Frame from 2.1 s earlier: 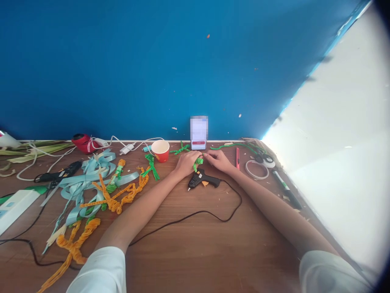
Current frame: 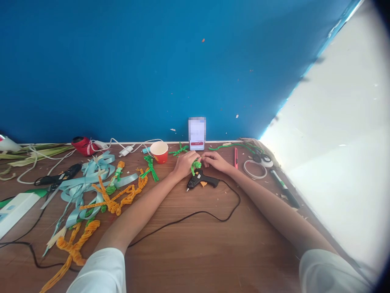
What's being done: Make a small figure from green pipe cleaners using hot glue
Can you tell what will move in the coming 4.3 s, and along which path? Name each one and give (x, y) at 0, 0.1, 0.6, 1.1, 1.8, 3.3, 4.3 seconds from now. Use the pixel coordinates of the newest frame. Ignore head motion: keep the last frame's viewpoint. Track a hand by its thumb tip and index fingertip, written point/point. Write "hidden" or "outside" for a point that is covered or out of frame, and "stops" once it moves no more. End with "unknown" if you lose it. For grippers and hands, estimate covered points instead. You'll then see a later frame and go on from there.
green pipe cleaner figure: (196, 166) (196, 167) (198, 168) (199, 168) (196, 163) (196, 165) (189, 156)
right hand: (202, 158)/(201, 163) (203, 156)/(204, 164) (204, 157)/(205, 163) (205, 158)/(206, 160) (204, 158)/(203, 161) (205, 160)/(210, 164) (205, 159)/(202, 161)

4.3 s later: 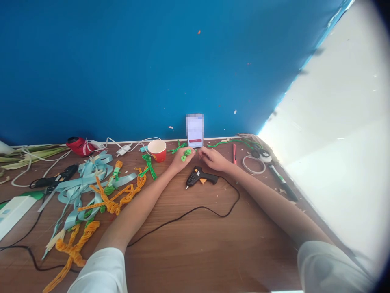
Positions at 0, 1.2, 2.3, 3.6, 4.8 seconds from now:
green pipe cleaner figure: (187, 154) (196, 163) (195, 160) (198, 165) (192, 147)

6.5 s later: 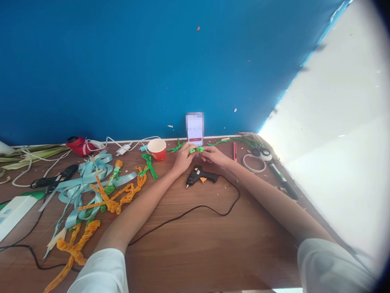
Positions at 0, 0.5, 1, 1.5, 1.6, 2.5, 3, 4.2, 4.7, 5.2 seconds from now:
green pipe cleaner figure: (197, 150) (196, 148) (192, 149) (192, 146) (192, 146) (194, 142) (194, 142) (203, 144) (206, 153) (200, 150)
left hand: (198, 151)/(199, 150) (198, 151)/(196, 151) (195, 150)/(193, 149) (196, 148)/(195, 151) (196, 148)/(194, 151) (195, 147)/(196, 150) (195, 147)/(195, 153) (195, 146)/(196, 140) (192, 151)/(197, 150) (195, 147)/(196, 151)
right hand: (200, 152)/(199, 157) (201, 155)/(202, 159) (201, 146)/(203, 154) (200, 149)/(202, 155) (200, 151)/(203, 156) (205, 148)/(204, 151) (205, 143)/(205, 147) (201, 137)/(204, 145) unknown

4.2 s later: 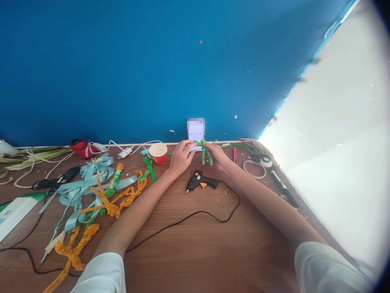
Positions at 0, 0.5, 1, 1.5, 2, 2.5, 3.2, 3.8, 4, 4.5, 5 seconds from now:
green pipe cleaner figure: (204, 149) (207, 158) (200, 155) (200, 152) (201, 147) (203, 149) (204, 148) (204, 153) (206, 154) (203, 147) (205, 152)
left hand: (196, 151)/(197, 145) (193, 155)/(197, 155) (196, 152)/(197, 156) (199, 151)/(199, 153) (197, 148)/(198, 148) (199, 150)/(197, 153) (199, 144)/(197, 153) (198, 154)/(196, 154) (197, 153)/(194, 154) (198, 150)/(195, 154) (198, 144)/(196, 154)

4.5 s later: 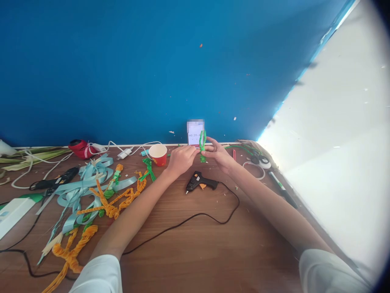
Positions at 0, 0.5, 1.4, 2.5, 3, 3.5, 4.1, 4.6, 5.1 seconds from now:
left hand: (197, 151)/(194, 155) (197, 145)/(196, 155) (198, 151)/(199, 154) (196, 142)/(197, 150) (198, 149)/(195, 157) (198, 146)/(197, 154) (196, 149)/(195, 150) (198, 152)/(196, 153) (198, 155)/(196, 160)
right hand: (202, 153)/(204, 137) (202, 152)/(200, 152) (203, 151)/(199, 152) (212, 143)/(208, 139) (200, 153)/(198, 152) (208, 148)/(205, 142) (206, 151)/(204, 153) (202, 152)/(201, 154) (202, 155)/(199, 155)

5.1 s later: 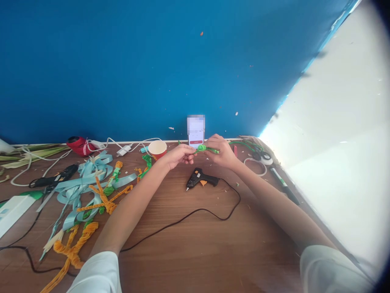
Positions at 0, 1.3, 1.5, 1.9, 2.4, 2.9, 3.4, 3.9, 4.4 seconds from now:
green pipe cleaner figure: (204, 149) (209, 140) (206, 143) (209, 142) (210, 141) (210, 142) (210, 142) (211, 146) (209, 150)
left hand: (198, 152)/(196, 156) (199, 146)/(201, 147) (197, 146)/(197, 152) (200, 144)/(200, 147) (200, 144)/(200, 149) (202, 145)/(201, 146) (199, 147)/(201, 147) (199, 148)/(199, 152) (203, 149)/(201, 154)
right hand: (202, 151)/(199, 152) (204, 144)/(206, 146) (203, 147)/(203, 149) (206, 145)/(209, 149) (205, 145)/(208, 149) (207, 145)/(210, 149) (202, 144)/(205, 150) (203, 147)/(204, 151) (206, 153)/(208, 156)

